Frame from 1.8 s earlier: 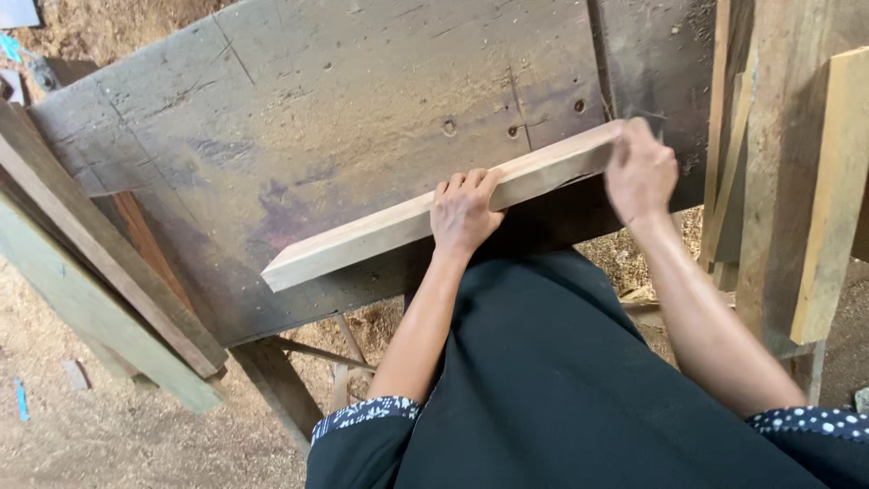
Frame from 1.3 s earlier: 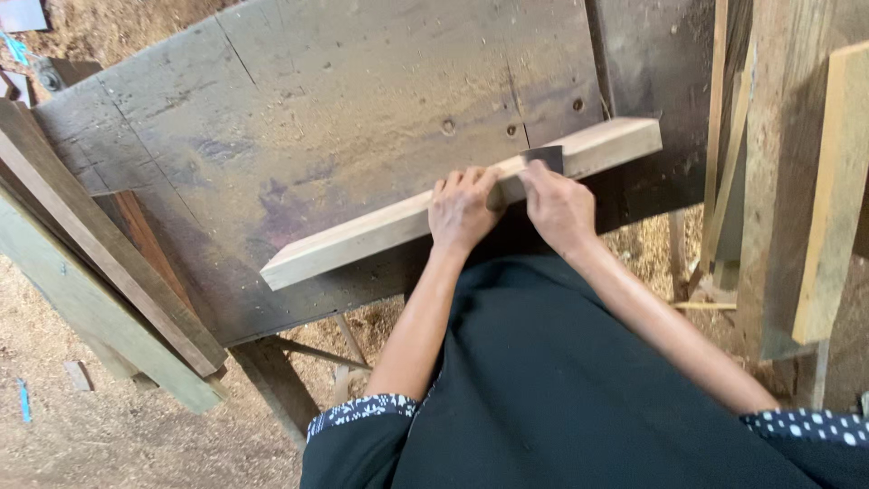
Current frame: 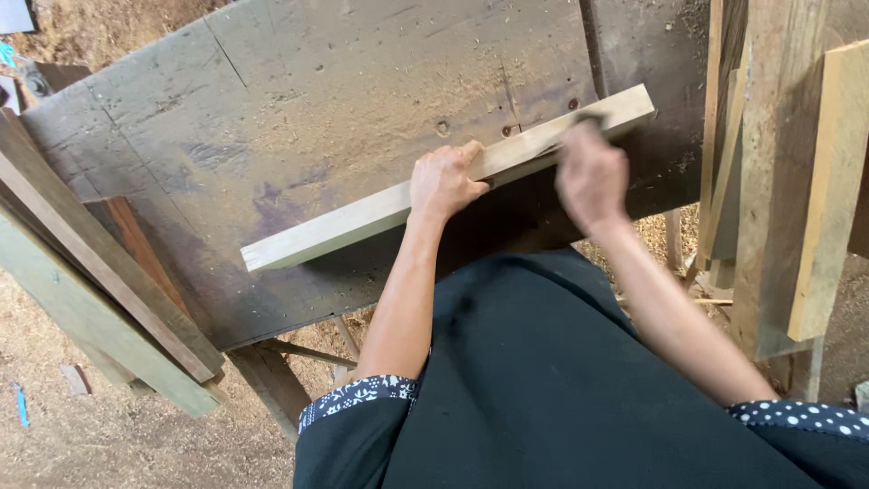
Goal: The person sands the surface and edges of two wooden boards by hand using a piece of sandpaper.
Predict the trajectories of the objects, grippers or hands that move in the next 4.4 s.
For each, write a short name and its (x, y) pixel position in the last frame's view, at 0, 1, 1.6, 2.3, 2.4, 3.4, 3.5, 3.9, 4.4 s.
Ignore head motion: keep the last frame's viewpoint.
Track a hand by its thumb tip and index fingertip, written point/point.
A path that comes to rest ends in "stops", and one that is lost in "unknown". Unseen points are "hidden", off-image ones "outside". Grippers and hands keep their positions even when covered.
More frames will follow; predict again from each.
pale wooden board: (448, 183) (459, 198) (458, 201) (443, 201) (444, 202) (449, 200) (448, 197) (446, 200) (434, 203)
dark piece of sandpaper: (588, 122) (519, 171) (634, 118) (511, 152) (556, 135) (541, 135) (487, 150) (496, 140) (515, 132)
left hand: (484, 186)/(476, 154) (485, 191)/(493, 170) (494, 203)/(496, 175) (436, 225)/(428, 191) (426, 230)/(420, 195) (408, 239)/(394, 206) (407, 235)/(395, 205) (408, 235)/(397, 207) (380, 243)/(377, 214)
right hand: (566, 136)/(558, 138) (509, 186)/(514, 189) (599, 131)/(593, 135) (498, 167)/(497, 169) (536, 145)/(534, 148) (516, 142)/(522, 145) (472, 168)/(474, 169) (473, 152)/(484, 156) (500, 137)/(506, 147)

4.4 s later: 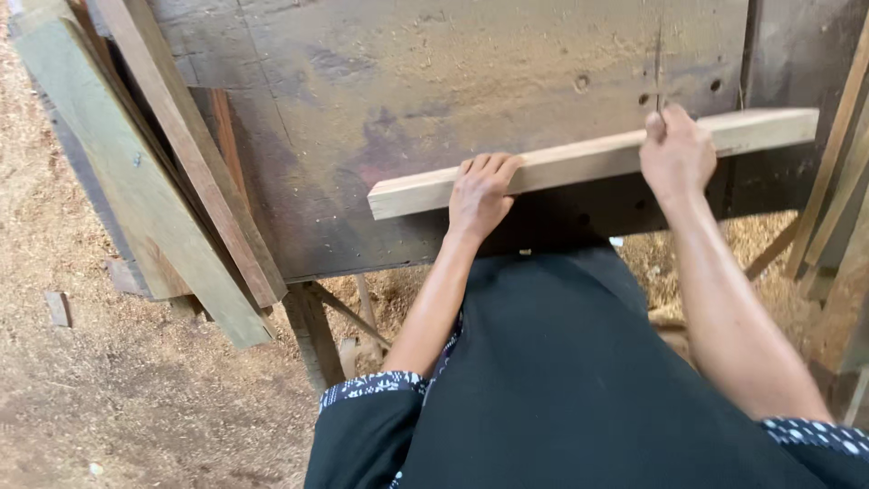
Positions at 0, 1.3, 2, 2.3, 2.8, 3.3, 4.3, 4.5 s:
dark piece of sandpaper: (668, 113) (592, 144) (574, 158) (558, 166) (567, 154) (589, 139) (661, 121) (671, 113)
right hand: (651, 115)/(651, 127) (581, 160)/(586, 163) (576, 165)/(582, 171) (559, 177)/(554, 175) (558, 172)/(563, 177) (584, 150)/(581, 154) (677, 105)/(661, 120) (659, 112)/(647, 124)

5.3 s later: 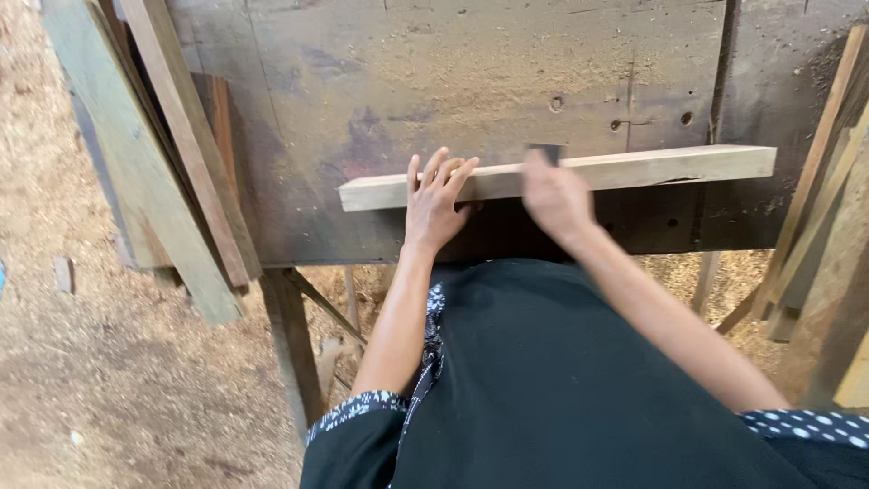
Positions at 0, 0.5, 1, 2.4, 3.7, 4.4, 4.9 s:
pale wooden board: (553, 177) (551, 177) (549, 184) (568, 175) (521, 171) (550, 172) (553, 162)
dark piece of sandpaper: (545, 155) (530, 155) (514, 165) (523, 150) (433, 163) (436, 160) (437, 157)
left hand: (471, 207)/(474, 159) (433, 212)/(439, 173) (433, 213)/(436, 178) (404, 208)/(402, 175) (388, 195)/(376, 166) (401, 203)/(400, 172) (393, 201)/(393, 177)
right hand: (533, 169)/(535, 172) (520, 171)/(520, 178) (510, 181)/(506, 176) (501, 160)/(508, 163) (412, 169)/(423, 179) (416, 171)/(420, 173) (410, 170)/(421, 181)

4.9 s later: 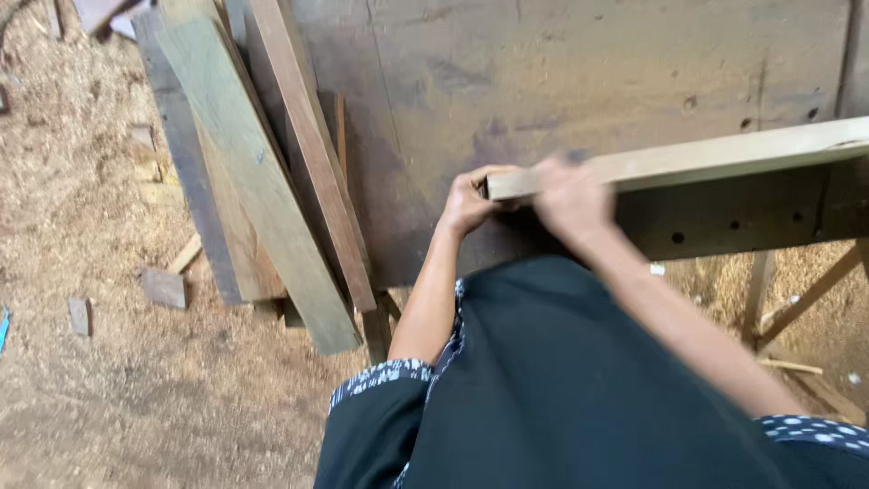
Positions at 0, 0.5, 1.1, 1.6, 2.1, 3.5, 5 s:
pale wooden board: (699, 162) (701, 166) (711, 168) (707, 181) (714, 189) (693, 186) (681, 163)
dark piece of sandpaper: (573, 160) (609, 166) (621, 157) (687, 177) (707, 189) (790, 158) (642, 147)
left hand: (509, 207)/(508, 184) (511, 212)/(513, 176) (505, 215)/(505, 182) (497, 222)/(503, 188) (522, 236)/(511, 186) (559, 225)/(566, 189) (528, 206)/(513, 163)
right hand: (544, 174)/(548, 185) (575, 175)/(581, 185) (586, 170)/(585, 183) (650, 176)/(641, 188) (668, 183)/(655, 188) (763, 159)/(756, 167) (630, 164)/(619, 168)

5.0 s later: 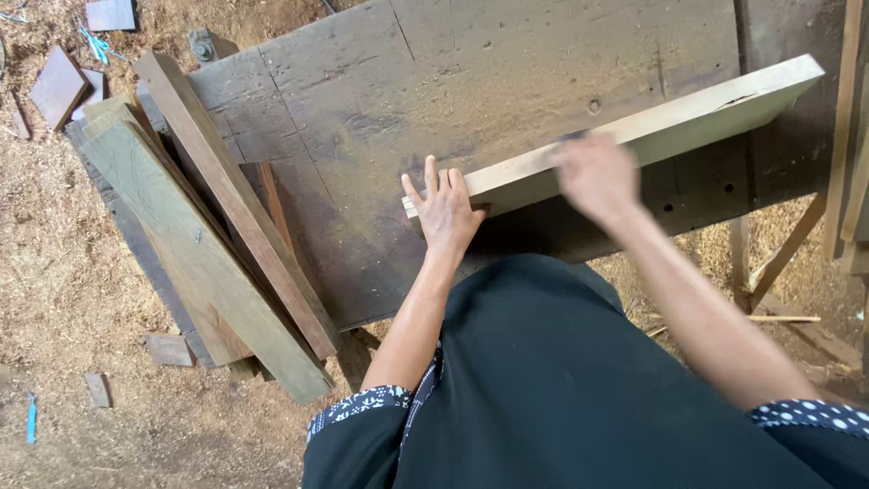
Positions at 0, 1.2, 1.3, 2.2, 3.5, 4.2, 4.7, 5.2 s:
pale wooden board: (614, 147) (624, 161) (622, 164) (586, 178) (573, 164) (561, 167) (546, 171) (537, 179)
dark piece of sandpaper: (573, 139) (611, 155) (608, 162) (618, 142) (568, 141) (548, 139) (615, 105) (644, 122)
left hand: (479, 216)/(454, 179) (546, 195)/(557, 174) (543, 197)/(556, 176) (528, 204)/(520, 173) (529, 230)/(507, 154) (498, 226)/(500, 155) (541, 227)/(522, 150) (529, 226)/(516, 151)
right hand: (565, 158)/(557, 163) (597, 188)/(594, 139) (594, 196)/(587, 149) (600, 156)/(599, 133) (549, 152)/(551, 149) (543, 164)/(540, 158) (605, 121)/(602, 126) (638, 137)/(635, 152)

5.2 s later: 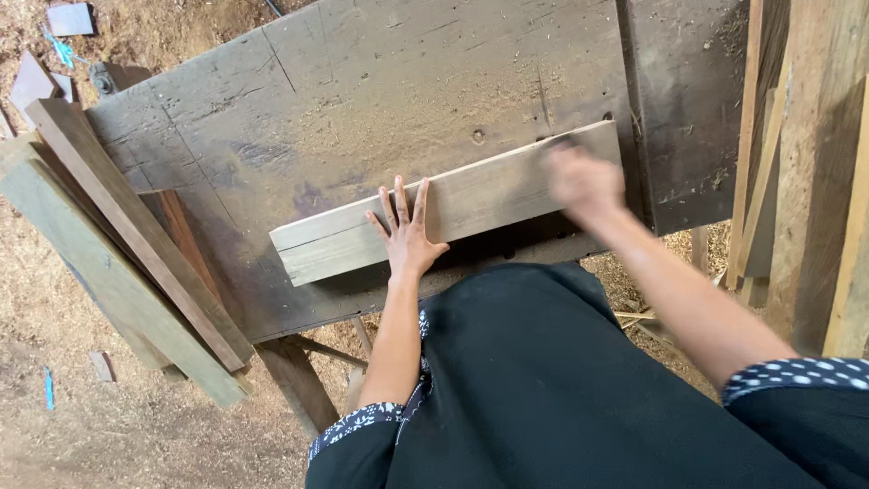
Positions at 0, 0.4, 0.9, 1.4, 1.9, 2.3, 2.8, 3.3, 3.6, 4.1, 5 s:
pale wooden board: (451, 206) (452, 204) (448, 194) (457, 203) (453, 203) (452, 206) (452, 182) (442, 170) (453, 187) (464, 215) (463, 221)
dark piece of sandpaper: (563, 145) (583, 164) (598, 148) (630, 157) (559, 155) (534, 168) (573, 132) (599, 92) (562, 144) (556, 141) (549, 146)
left hand: (447, 251)/(424, 181) (447, 248)/(428, 179) (437, 243)/(421, 164) (454, 246)/(435, 176) (483, 242)/(473, 170) (471, 234)/(475, 162) (479, 208)/(471, 161) (448, 170)/(460, 144) (462, 197)/(475, 171) (486, 221)/(477, 200) (490, 224)/(482, 200)
right hand: (555, 162)/(556, 176) (581, 179)/(570, 181) (576, 160)/(576, 159) (604, 156)/(608, 162) (560, 165)/(551, 166) (530, 179)/(530, 179) (549, 152)/(557, 143) (570, 105)/(572, 113) (545, 162)/(547, 152) (547, 154)/(542, 160) (546, 166)/(540, 164)

